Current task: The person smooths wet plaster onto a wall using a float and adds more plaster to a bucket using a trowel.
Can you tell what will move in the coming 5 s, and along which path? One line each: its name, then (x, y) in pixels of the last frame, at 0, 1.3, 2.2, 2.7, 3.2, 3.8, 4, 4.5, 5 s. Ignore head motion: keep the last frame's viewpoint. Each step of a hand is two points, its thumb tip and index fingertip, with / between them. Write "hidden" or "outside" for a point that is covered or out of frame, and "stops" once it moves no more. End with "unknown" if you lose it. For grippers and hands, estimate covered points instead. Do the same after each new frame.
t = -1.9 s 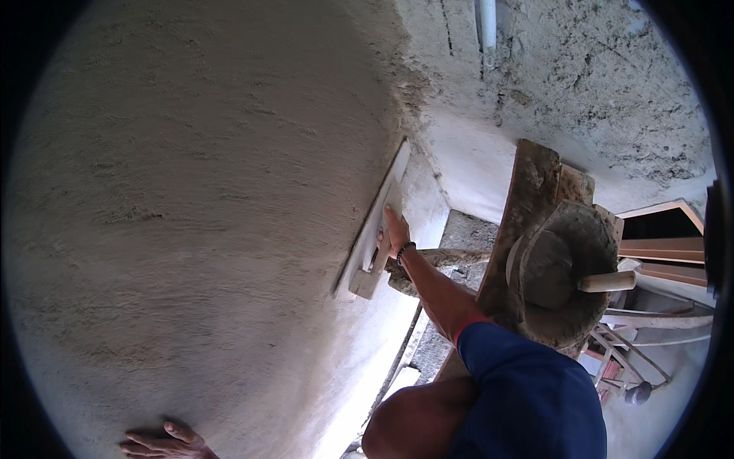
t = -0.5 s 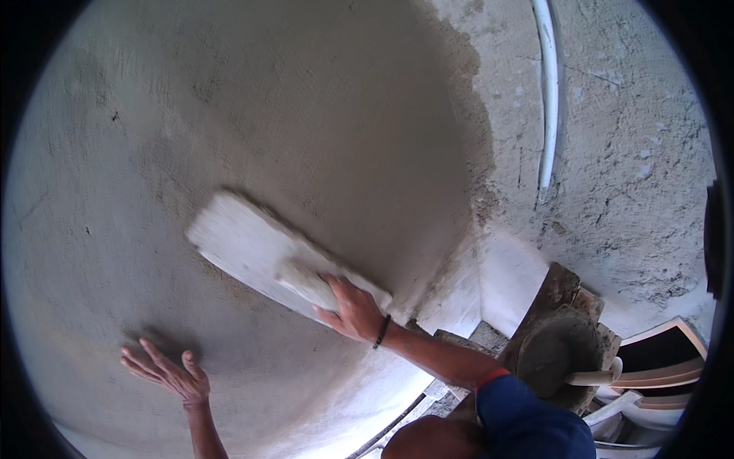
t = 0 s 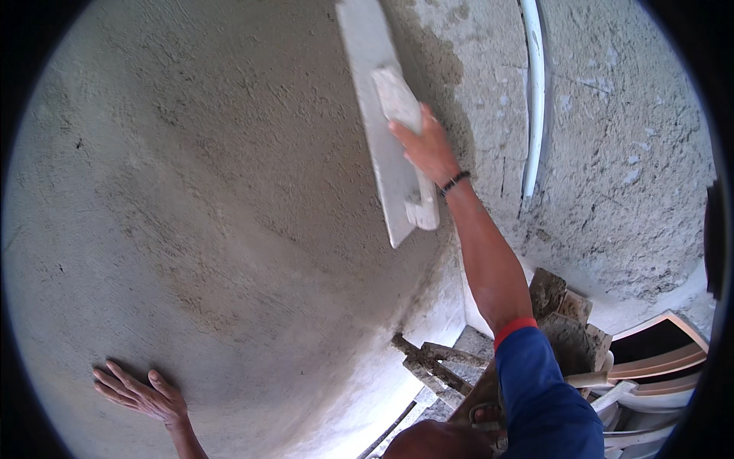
long white plastering float: (390, 115) (371, 30) (439, 177) (447, 206) (430, 267) (376, 271) (313, 328) (299, 267) (394, 306)
right hand: (391, 126)/(410, 111) (357, 3)/outside (439, 197)/(451, 181) (442, 227)/(451, 214) (424, 285)/(434, 272) (381, 308)/(397, 290) (337, 354)/(354, 327) (335, 314)/(349, 282) (409, 295)/(412, 300)

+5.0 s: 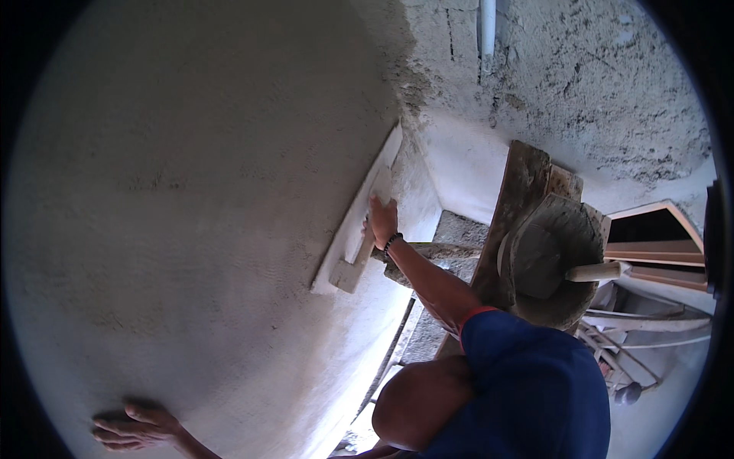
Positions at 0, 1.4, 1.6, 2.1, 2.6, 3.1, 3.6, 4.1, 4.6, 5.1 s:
long white plastering float: (361, 211) (307, 138) (269, 87) (351, 91) (376, 122) (148, 243) (260, 268) (38, 228) (215, 239) (263, 281)
left hand: (129, 405)/(94, 417) (129, 401)/(96, 414) (130, 403)/(97, 415) (134, 406)/(98, 415) (136, 401)/(99, 417) (139, 393)/(100, 411) (104, 433)/(90, 446) (115, 435)/(115, 454) (112, 430)/(114, 453) (123, 436)/(121, 456)
right hand: (374, 194)/(380, 200) (307, 148)/(330, 128) (278, 115)/(314, 77) (366, 119)/(390, 96) (382, 139)/(390, 123) (212, 282)/(190, 227) (291, 296)/(279, 261) unknown

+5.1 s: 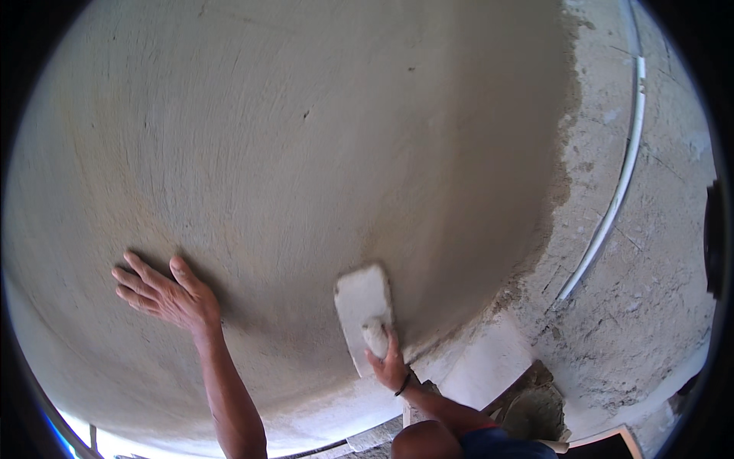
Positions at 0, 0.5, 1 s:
long white plastering float: (366, 319) (478, 120) (408, 250)
left hand: (181, 260)/(129, 254) (186, 262)/(132, 253) (338, 189)/(272, 132)
right hand: (368, 351)/(388, 325) (478, 126)/(511, 96) (417, 291)/(440, 260)

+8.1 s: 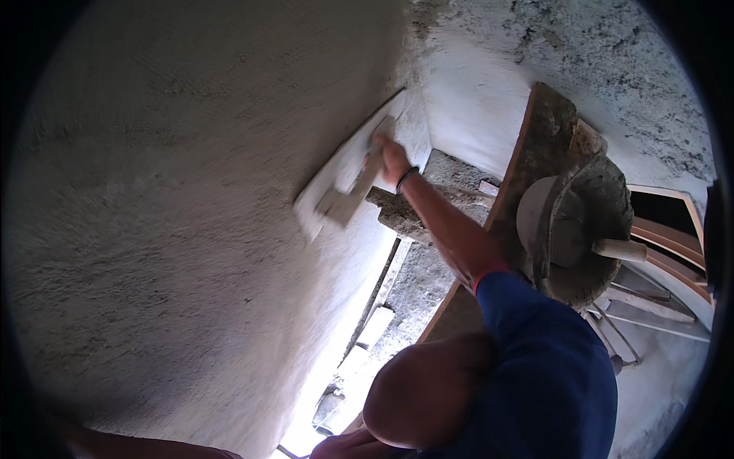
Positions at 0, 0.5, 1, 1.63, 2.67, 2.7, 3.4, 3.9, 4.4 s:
long white plastering float: (350, 166) (317, 239) (340, 161) hidden hidden hidden (34, 206) hidden hidden
right hand: (375, 134)/(372, 141) (324, 235)/(335, 226) (346, 168)/(356, 154) (70, 242)/(40, 148) unknown

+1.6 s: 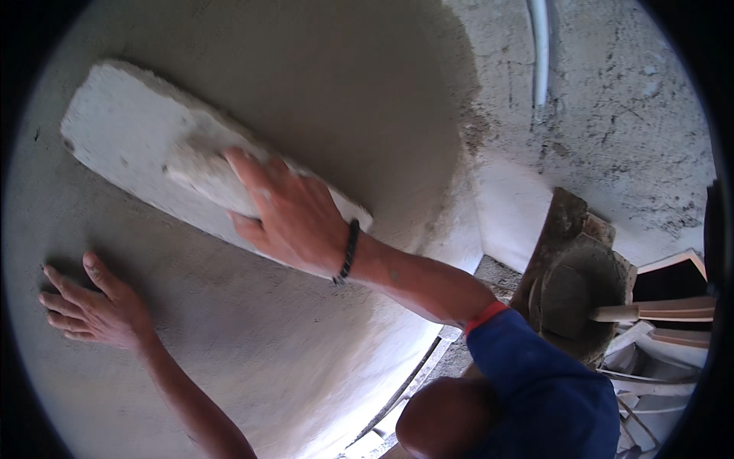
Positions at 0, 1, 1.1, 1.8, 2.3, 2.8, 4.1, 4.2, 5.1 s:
long white plastering float: (206, 166) (304, 54) (281, 45) (212, 180) outside (393, 43) outside outside hidden
left hand: (92, 257)/(44, 267) (101, 254)/(49, 270) (101, 255)/(49, 270) (158, 380)/(113, 391) (150, 390)/(120, 400) (149, 392)/(121, 405) unknown
right hand: (243, 216)/(246, 155) (327, 81)/(353, 35) (306, 70)/(335, 21) (255, 215)/(255, 151) outside (387, 46)/(399, 12) unknown

